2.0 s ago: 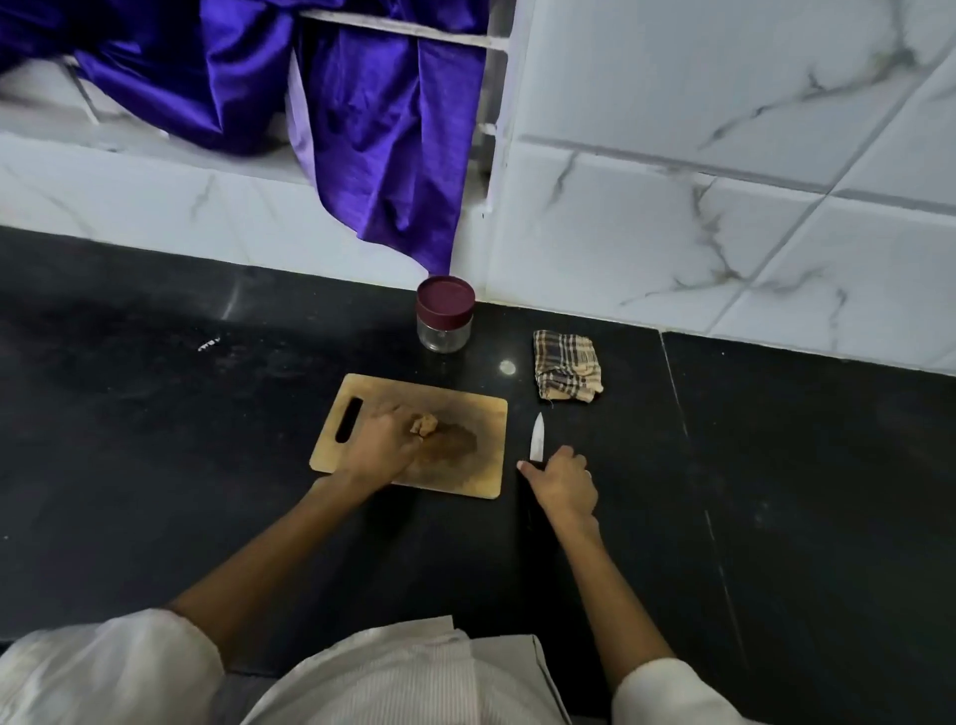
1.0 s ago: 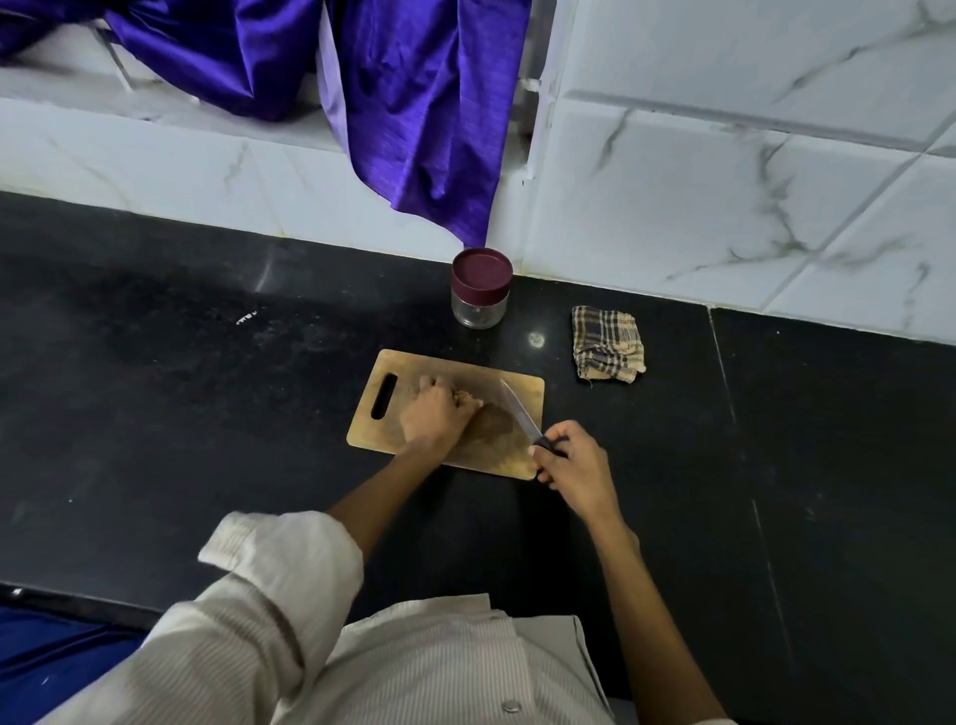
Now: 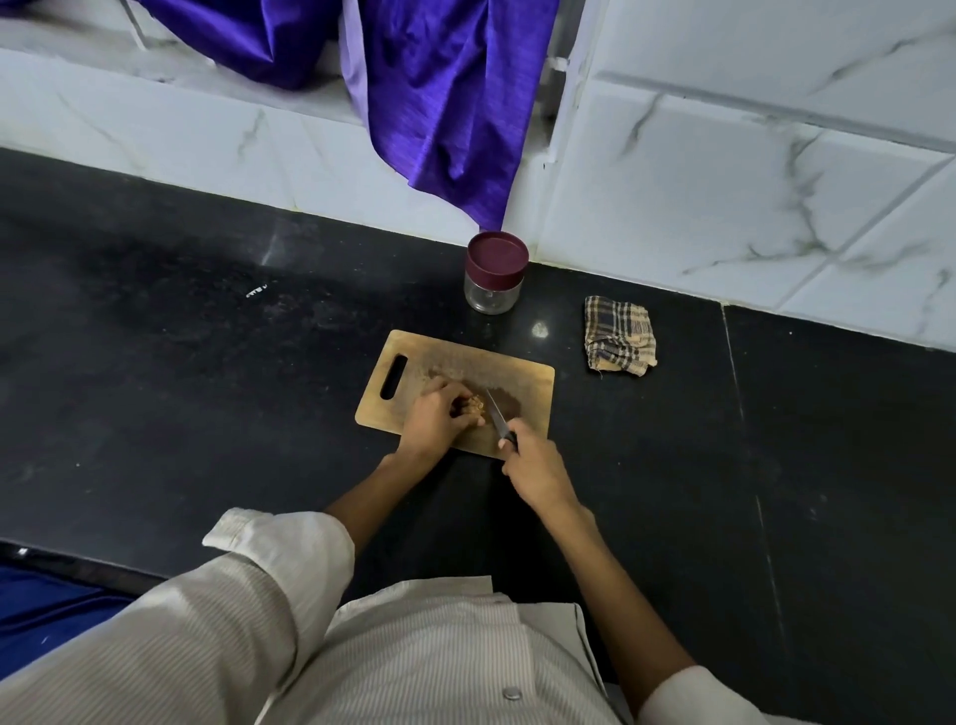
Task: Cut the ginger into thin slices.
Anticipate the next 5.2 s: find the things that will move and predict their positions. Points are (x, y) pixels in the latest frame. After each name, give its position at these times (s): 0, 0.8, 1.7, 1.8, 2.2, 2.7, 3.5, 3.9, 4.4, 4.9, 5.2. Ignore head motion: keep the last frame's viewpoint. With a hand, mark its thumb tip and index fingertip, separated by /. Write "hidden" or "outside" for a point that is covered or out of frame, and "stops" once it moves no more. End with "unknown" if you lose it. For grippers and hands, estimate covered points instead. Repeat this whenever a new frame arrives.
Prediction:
small kitchen knife with black handle: (503, 426) (495, 423) (511, 429) (518, 429) (522, 413) (521, 458) (500, 437) (491, 419) (488, 404) (485, 399) (489, 425)
right hand: (500, 438)/(496, 437) (489, 425)/(494, 439) (503, 434)/(507, 445) (509, 432)/(509, 445) (515, 419)/(512, 434) (521, 467)/(516, 490) (495, 451)/(494, 462) (482, 430)/(486, 435) (479, 416)/(485, 422) (478, 418)/(485, 419) (481, 438)/(489, 440)

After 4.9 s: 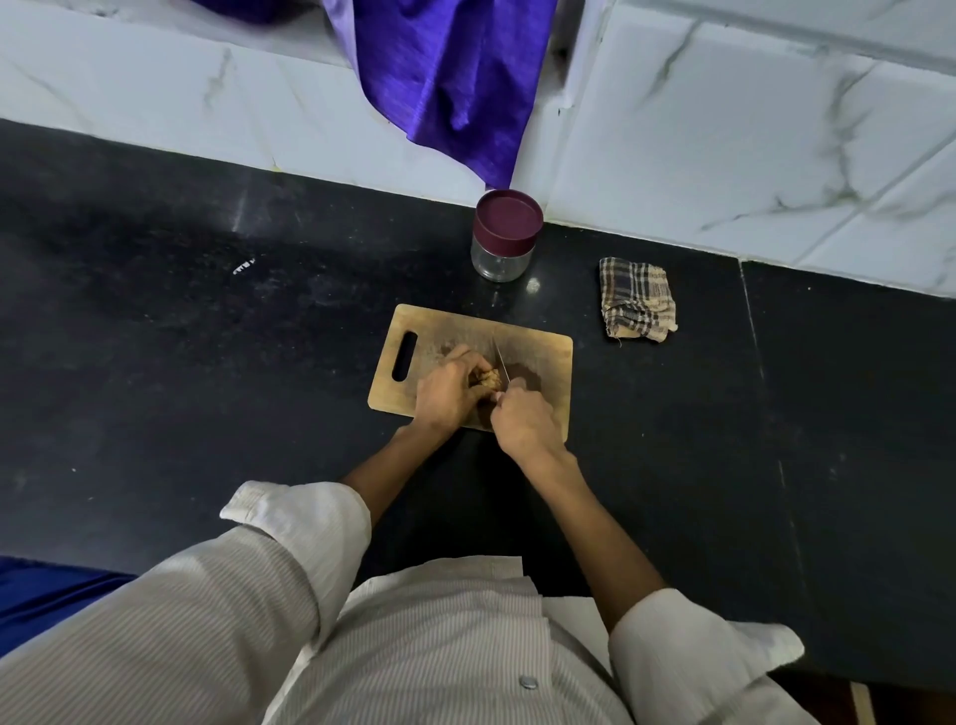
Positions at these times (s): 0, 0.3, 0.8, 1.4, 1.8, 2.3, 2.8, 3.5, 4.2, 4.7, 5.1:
small kitchen knife with black handle: (505, 375) (511, 402) (503, 375) (512, 405) (503, 378) (510, 397) (511, 416) (531, 407) (530, 425) (514, 408) (508, 402)
right hand: (499, 396)/(505, 396) (504, 418)/(511, 418) (495, 393)/(502, 394) (507, 427)/(515, 423) (495, 393)/(506, 393) (505, 414)/(511, 413) (507, 442)/(514, 440) (527, 418)/(519, 421) (526, 438)/(519, 452) (510, 420)/(510, 410) (501, 410)/(501, 414)

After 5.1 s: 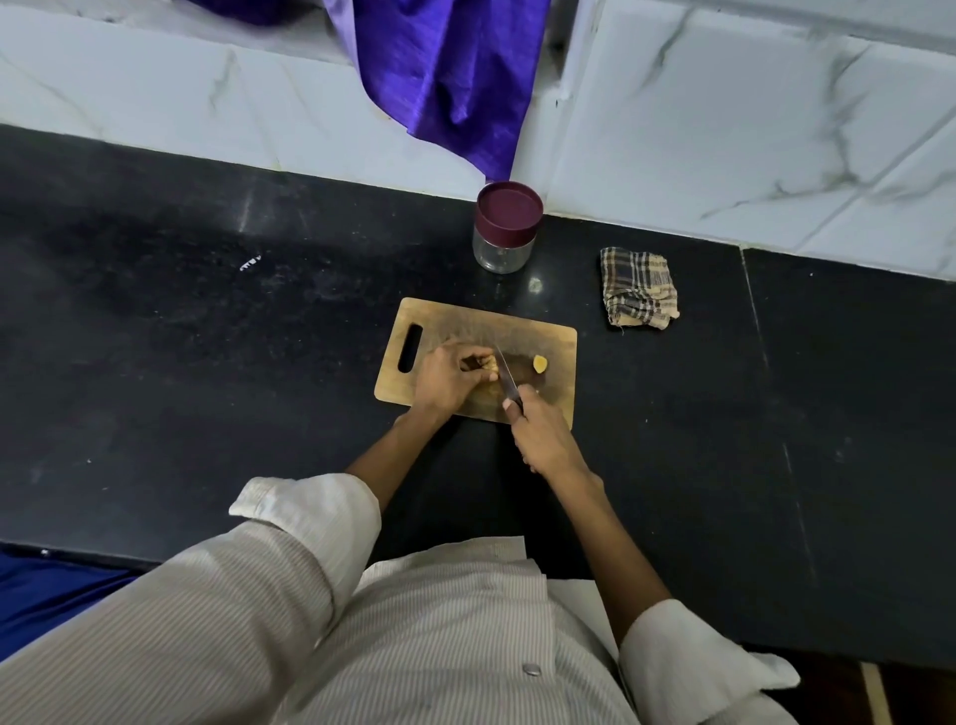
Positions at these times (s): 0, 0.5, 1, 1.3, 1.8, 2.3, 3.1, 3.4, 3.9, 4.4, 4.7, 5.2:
small kitchen knife with black handle: (512, 390) (512, 378) (508, 364) (505, 361) (510, 399) (527, 393) (521, 408) (530, 408) (536, 400) (512, 392) (511, 388) (509, 380)
right hand: (506, 398)/(505, 403) (506, 391)/(509, 394) (501, 380)/(507, 384) (499, 379)/(506, 381) (504, 429)/(513, 423) (517, 403)/(517, 411) (516, 430)/(519, 433) (522, 421)/(523, 429) (527, 413)/(528, 422) (505, 404)/(507, 415) (505, 399)/(508, 410) (505, 397)/(508, 403)

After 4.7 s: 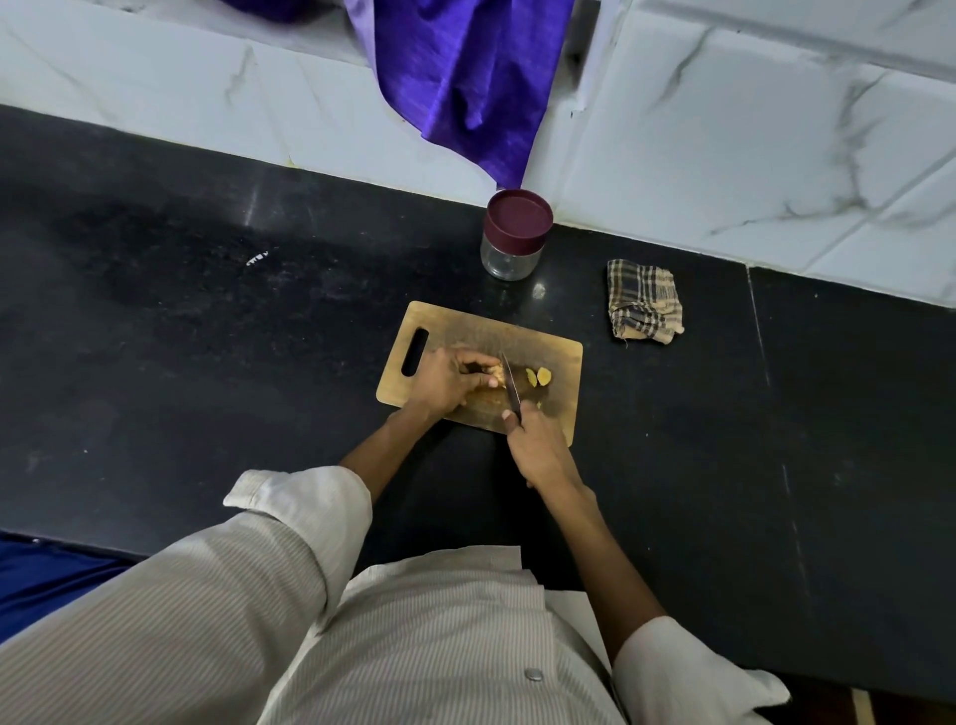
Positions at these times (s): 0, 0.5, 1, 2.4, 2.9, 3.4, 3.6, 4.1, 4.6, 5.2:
small kitchen knife with black handle: (514, 396) (512, 388) (508, 377) (513, 392) (509, 383) (506, 372) (509, 390) (508, 383) (508, 385) (513, 400)
right hand: (507, 407)/(509, 418) (507, 405)/(510, 411) (506, 401)/(511, 402) (505, 402)/(508, 414) (501, 399)/(504, 405) (502, 394)/(507, 393) (506, 413)/(513, 409) (503, 401)/(510, 403) (506, 406)/(514, 404) (508, 419)/(515, 423)

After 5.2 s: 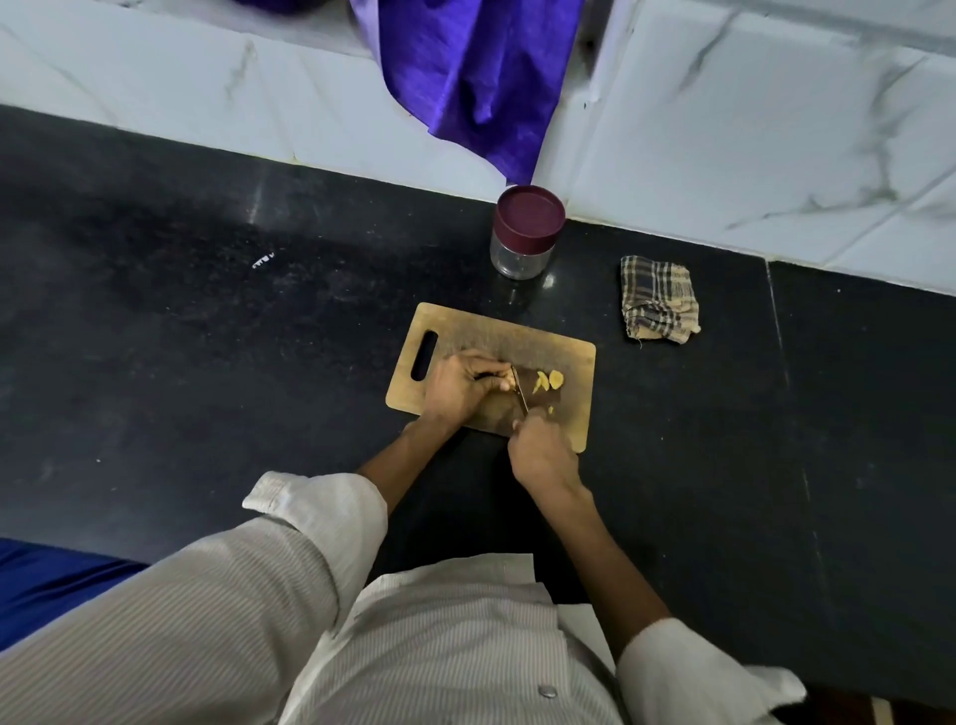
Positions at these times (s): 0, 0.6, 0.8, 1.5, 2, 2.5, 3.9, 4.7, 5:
small kitchen knife with black handle: (524, 404) (520, 385) (524, 411) (520, 393) (544, 406) (543, 425) (536, 401) (523, 385) (521, 383)
right hand: (519, 424)/(527, 427) (514, 406)/(521, 411) (522, 436)/(526, 441) (515, 413)/(513, 422) (534, 418)/(530, 428) (538, 439)/(539, 457) (529, 411)/(525, 419) (517, 396)/(518, 391) (514, 401)/(520, 395)

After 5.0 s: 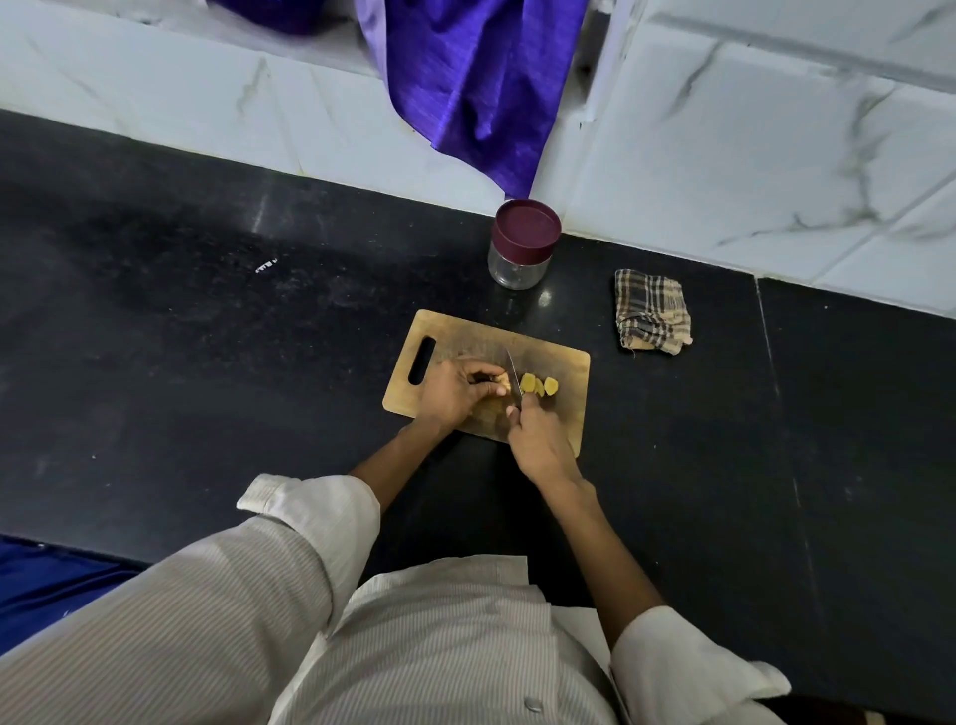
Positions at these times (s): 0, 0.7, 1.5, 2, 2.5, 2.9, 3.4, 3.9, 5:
small kitchen knife with black handle: (517, 389) (515, 386) (523, 392) (520, 392) (518, 391) (519, 391) (515, 383) (519, 414) (513, 387)
right hand: (510, 407)/(515, 402) (510, 412)/(518, 400) (518, 411)/(522, 407) (517, 404)/(517, 408) (513, 403)/(516, 408) (516, 403)/(515, 409) (513, 396)/(514, 404) (514, 437)/(517, 440) (508, 414)/(511, 416)

